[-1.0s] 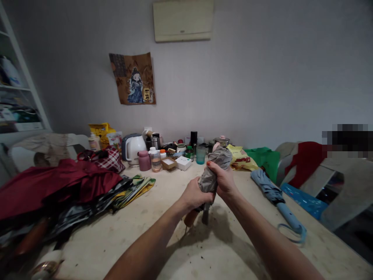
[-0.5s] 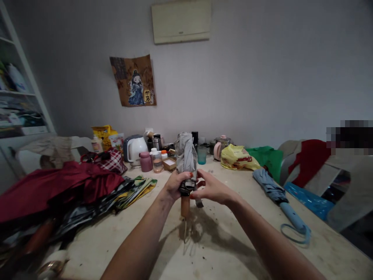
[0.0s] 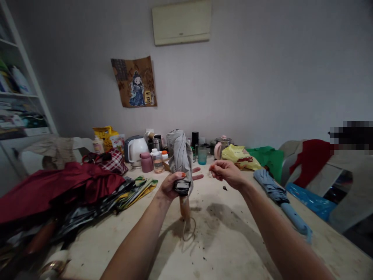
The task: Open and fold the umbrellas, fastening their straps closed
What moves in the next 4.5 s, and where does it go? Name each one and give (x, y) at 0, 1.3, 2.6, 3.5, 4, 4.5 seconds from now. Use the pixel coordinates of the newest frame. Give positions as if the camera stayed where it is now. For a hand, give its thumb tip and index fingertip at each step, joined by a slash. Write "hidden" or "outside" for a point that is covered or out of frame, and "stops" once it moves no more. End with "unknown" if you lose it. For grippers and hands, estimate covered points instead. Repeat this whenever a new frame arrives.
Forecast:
grey folding umbrella with wooden handle: (182, 170) (181, 169) (193, 174) (191, 174) (223, 194) (197, 175)
left hand: (186, 175)/(195, 175) (183, 175)/(191, 175) (200, 182)/(192, 179) (198, 184)/(196, 180) (214, 222)/(227, 211) (199, 190)/(200, 184)
right hand: (209, 168)/(209, 172) (202, 173)/(196, 173) (194, 177)/(199, 184) (203, 170)/(208, 173) unknown

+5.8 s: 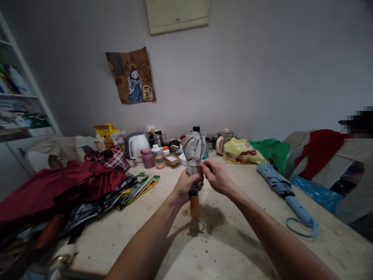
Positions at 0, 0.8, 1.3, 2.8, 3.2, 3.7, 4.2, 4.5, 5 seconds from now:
grey folding umbrella with wooden handle: (194, 168) (194, 168) (192, 167) (207, 178) (211, 173) (211, 172) (210, 169) (211, 171) (218, 175)
left hand: (204, 175)/(200, 173) (203, 176)/(197, 169) (201, 175)/(195, 168) (213, 193)/(215, 192) (211, 191)/(208, 182) (209, 192)/(205, 181) (212, 190)/(205, 178) (216, 190)/(211, 188) (219, 196)/(218, 184)
right hand: (202, 166)/(204, 172) (198, 170)/(202, 175) (200, 163)/(203, 171) (203, 170)/(201, 165) (200, 165)/(207, 164) (201, 163)/(207, 164) (201, 164)/(207, 163) (204, 162)/(207, 160) (220, 157)/(220, 152)

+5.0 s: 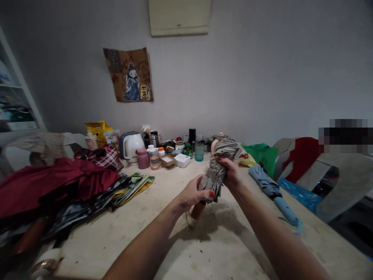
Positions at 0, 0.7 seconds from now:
grey folding umbrella with wooden handle: (214, 176) (222, 182)
left hand: (216, 196)/(214, 184) (226, 207)/(223, 198)
right hand: (218, 158)/(218, 154) (228, 155)/(224, 152)

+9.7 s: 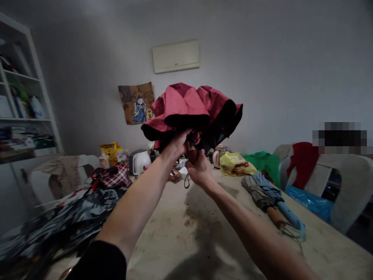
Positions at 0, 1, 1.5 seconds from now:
dark red umbrella with black lining: (192, 115) (194, 75) (191, 71)
left hand: (194, 126)/(194, 129) (197, 118)/(197, 120) (195, 120)/(194, 120)
right hand: (187, 163)/(192, 157) (191, 153)/(194, 150) (191, 159)/(194, 156)

